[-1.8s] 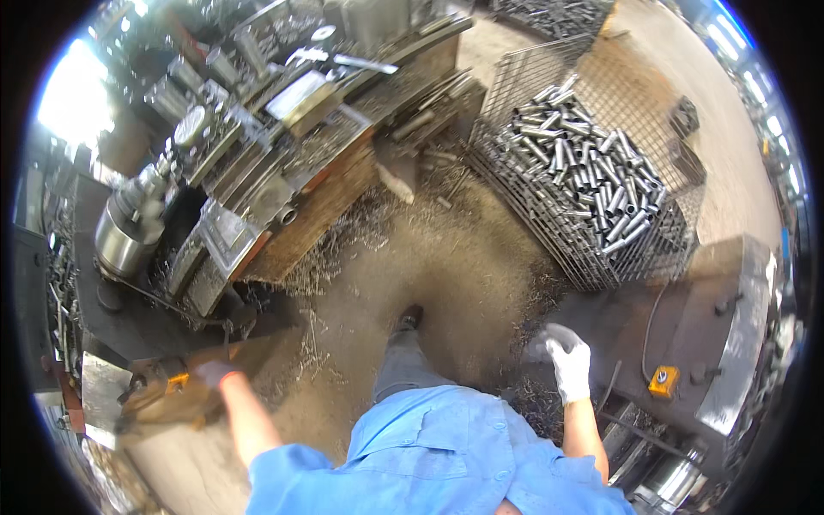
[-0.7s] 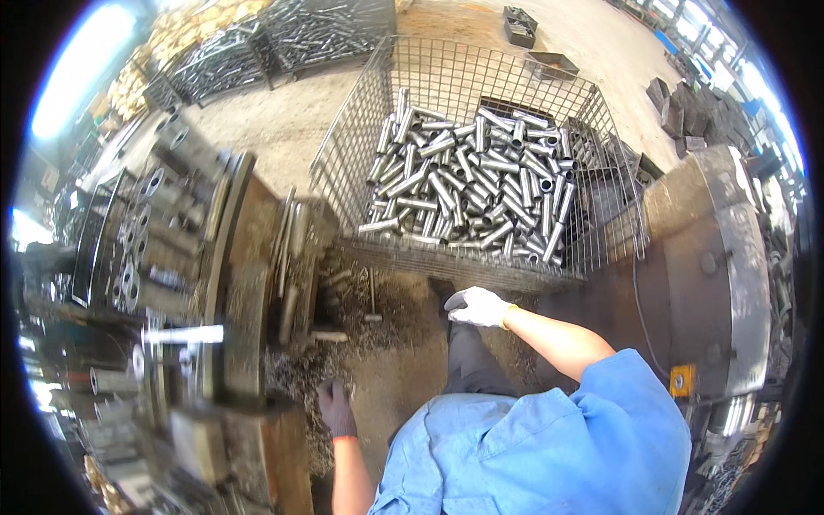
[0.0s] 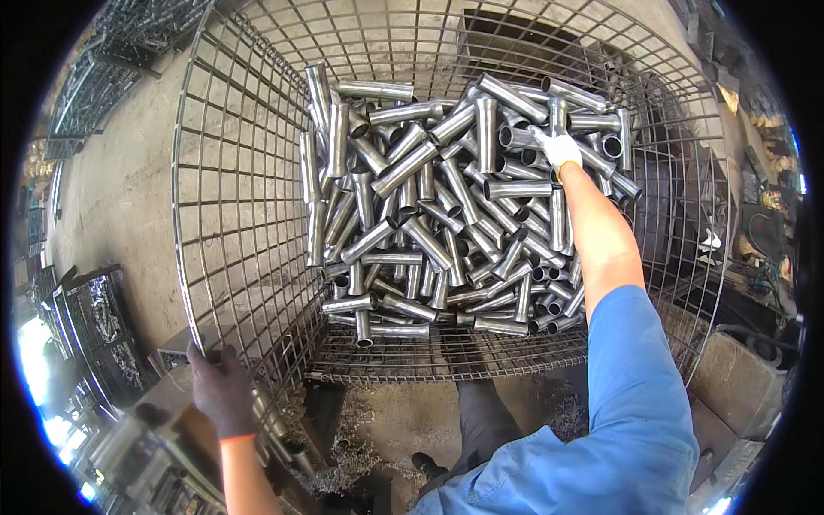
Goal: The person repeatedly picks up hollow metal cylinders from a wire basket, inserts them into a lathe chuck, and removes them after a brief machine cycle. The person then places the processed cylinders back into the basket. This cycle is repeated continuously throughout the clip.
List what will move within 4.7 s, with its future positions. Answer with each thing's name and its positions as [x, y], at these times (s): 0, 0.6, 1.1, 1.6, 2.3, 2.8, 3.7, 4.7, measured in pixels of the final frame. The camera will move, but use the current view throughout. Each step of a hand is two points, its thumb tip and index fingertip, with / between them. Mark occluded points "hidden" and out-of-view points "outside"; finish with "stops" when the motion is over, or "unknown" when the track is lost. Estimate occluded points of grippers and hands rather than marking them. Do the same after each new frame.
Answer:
hollow steel tube: [558, 118] [550, 119] [506, 281] outside outside stops
hollow steel tube: [521, 138] [519, 127] [521, 234] outside outside outside stops
left hand: [224, 349]/[191, 338] [229, 355]/[194, 342] [247, 340]/[203, 324] outside outside outside outside outside
right hand: [526, 130]/[552, 132] [514, 137]/[524, 131] [552, 270]/[544, 251] outside outside outside outside outside

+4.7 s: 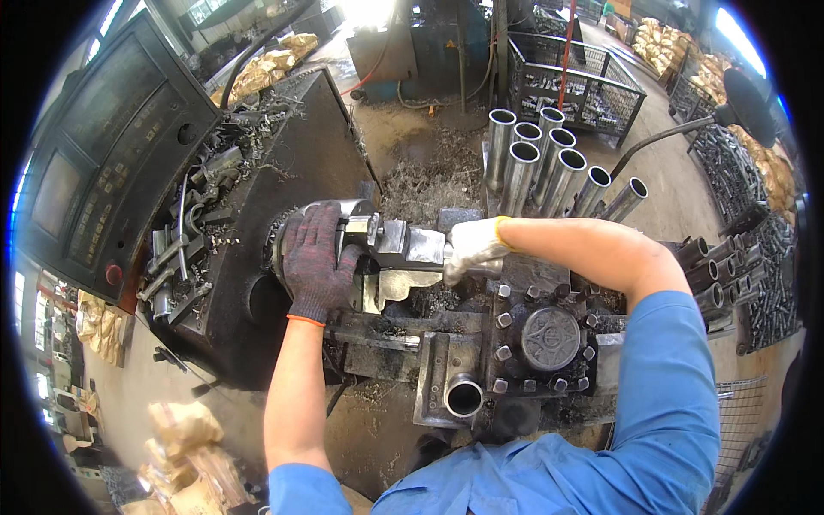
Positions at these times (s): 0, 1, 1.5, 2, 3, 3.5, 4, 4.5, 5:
hollow steel tube: [462, 397] [462, 397] [460, 391] [377, 387] [480, 250] [467, 252] [465, 252] stops
hollow steel tube: [444, 251] [432, 421] [530, 425] [528, 433] stops
steel half sleeve: hidden [427, 423] [451, 430] [374, 391] [456, 257] hidden hidden hidden hidden
steel half sleeve: hidden [424, 455] [424, 455] [421, 433] [451, 261] hidden hidden hidden hidden
left hand: [351, 247]/[336, 206] [413, 395]/[419, 385] [458, 399]/[434, 361] [344, 351]/[385, 346] [376, 358]/[385, 345] [312, 427]/[320, 425] [262, 406]/[278, 416] [255, 404]/[258, 402] [157, 233]/[133, 211]
right hand: [461, 279]/[469, 274] [449, 455]/[466, 442] [508, 433]/[520, 407] [441, 422]/[451, 405] [521, 264]/[512, 227] [495, 282]/[478, 243] [486, 276]/[493, 252] [560, 284]/[560, 240] [590, 422]/[597, 406]

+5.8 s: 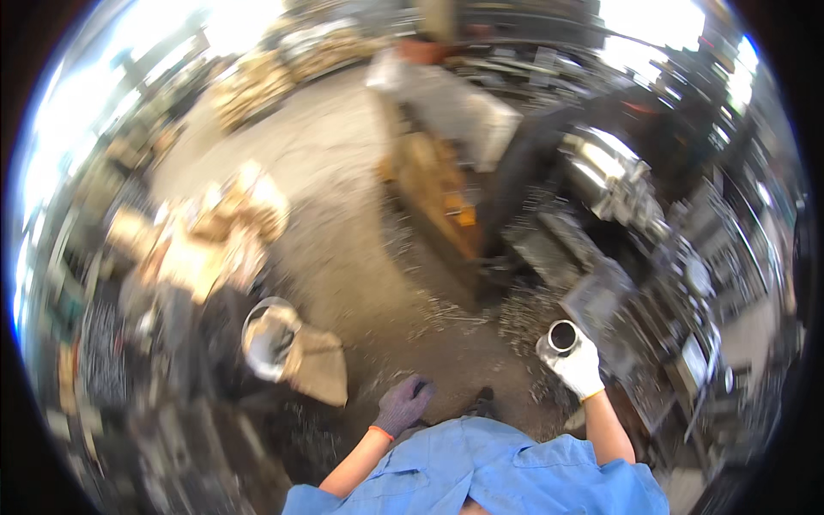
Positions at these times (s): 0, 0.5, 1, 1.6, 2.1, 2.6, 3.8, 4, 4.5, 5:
hollow steel tube: [561, 340] [278, 461] [206, 486] [195, 491] [195, 491] [195, 491] [195, 491] [195, 491] [195, 491] outside
hollow steel tube: hidden outside outside outside outside outside outside outside [246, 371] [189, 454]
left hand: [430, 390]/[426, 384] [315, 507]/[318, 505] outside outside outside outside outside outside outside outside
right hand: [543, 347]/[553, 333] [305, 464]/[289, 451] [224, 487]/[213, 482] outside [168, 466]/[170, 463] outside outside/[237, 510] [274, 502]/[270, 495] [265, 368]/[264, 362] outside

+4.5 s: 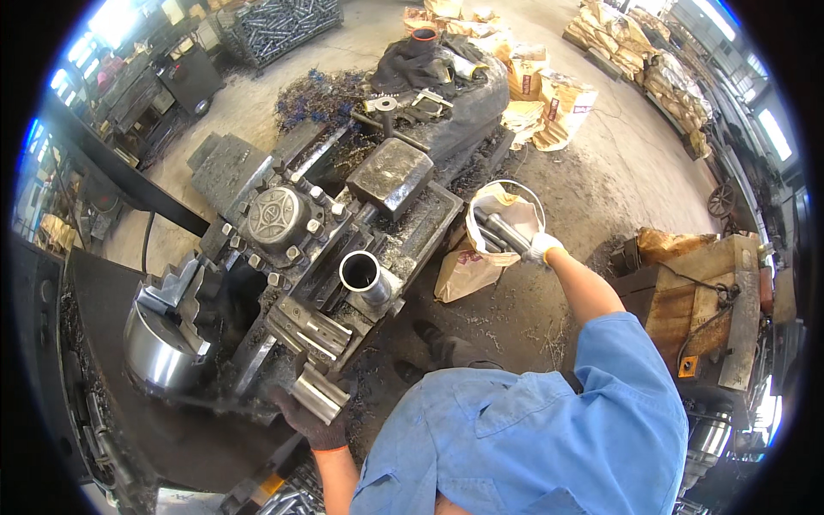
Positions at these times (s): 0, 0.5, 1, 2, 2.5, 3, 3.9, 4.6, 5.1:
hollow steel tube: [367, 279] [357, 359] [272, 396] [226, 246] [205, 254] [205, 254] hidden hidden hidden
hollow steel tube: [507, 233] [458, 263] hidden hidden hidden hidden hidden hidden hidden
steel half sleeve: [319, 393] [350, 391] [278, 403] hidden hidden hidden hidden hidden hidden
steel half sleeve: [313, 332] [313, 332] [281, 344] hidden hidden hidden hidden hidden hidden
left hand: [269, 388]/[300, 353] [307, 373]/[331, 354] [233, 389]/[250, 363] [291, 504]/[298, 490] [292, 493]/[289, 492] [94, 352]/[61, 356] [639, 411]/[630, 404] [591, 423]/[590, 420] outside
right hand: [511, 247]/[509, 240] [357, 363]/[328, 347] [291, 364]/[281, 329] [249, 250]/[243, 233] [206, 237]/[179, 211] [347, 344]/[306, 341] [404, 454]/[405, 460] [483, 503]/[480, 501] outside

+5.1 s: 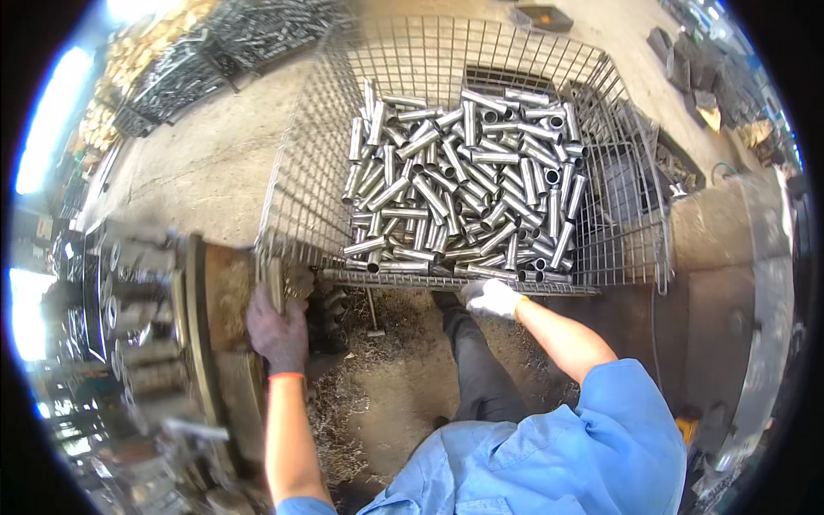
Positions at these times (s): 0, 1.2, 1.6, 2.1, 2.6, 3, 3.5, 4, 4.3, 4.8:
hollow steel tube: hidden [485, 194] [496, 189] [355, 418] outside outside stops
hollow steel tube: hidden [480, 213] [496, 201] [394, 428] outside outside stops
left hand: [292, 305]/[263, 284] [272, 222]/[261, 213] [285, 210]/[264, 200] [410, 449]/[362, 405] outside outside outside outside outside outside
right hand: [470, 304]/[463, 292] [491, 196]/[488, 197] [513, 197]/[515, 203] [406, 444]/[375, 412] outside outside outside outside outside outside

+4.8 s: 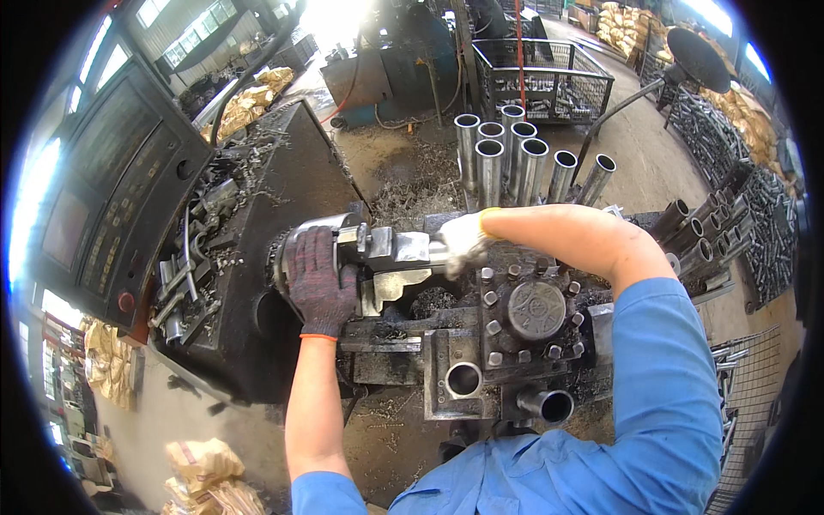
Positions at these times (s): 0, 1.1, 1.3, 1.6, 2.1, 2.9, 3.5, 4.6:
hollow steel tube: [438, 251] [450, 434] [525, 467] [654, 312] [614, 361] stops
hollow steel tube: [462, 381] [462, 381] [462, 381] [457, 373] [374, 399] [383, 277] [453, 249] [411, 286]
steel half sleeve: hidden [418, 426] [410, 433] [459, 411] [368, 404] [364, 287] hidden hidden
steel half sleeve: hidden [444, 420] [444, 420] [441, 420] [436, 421] [352, 272] hidden hidden
left hand: [347, 270]/[324, 231] [396, 406]/[413, 398] [396, 407]/[404, 392] [475, 378]/[440, 341] [329, 375]/[369, 360] [333, 357]/[342, 322] [294, 428]/[304, 425] [175, 286]/[145, 270]
right hand: [455, 274]/[460, 262] [461, 456]/[464, 429] [524, 462]/[525, 423] [612, 320]/[623, 294] [465, 439]/[476, 423] [434, 301]/[422, 246] [475, 275]/[466, 244] [590, 436]/[601, 397]

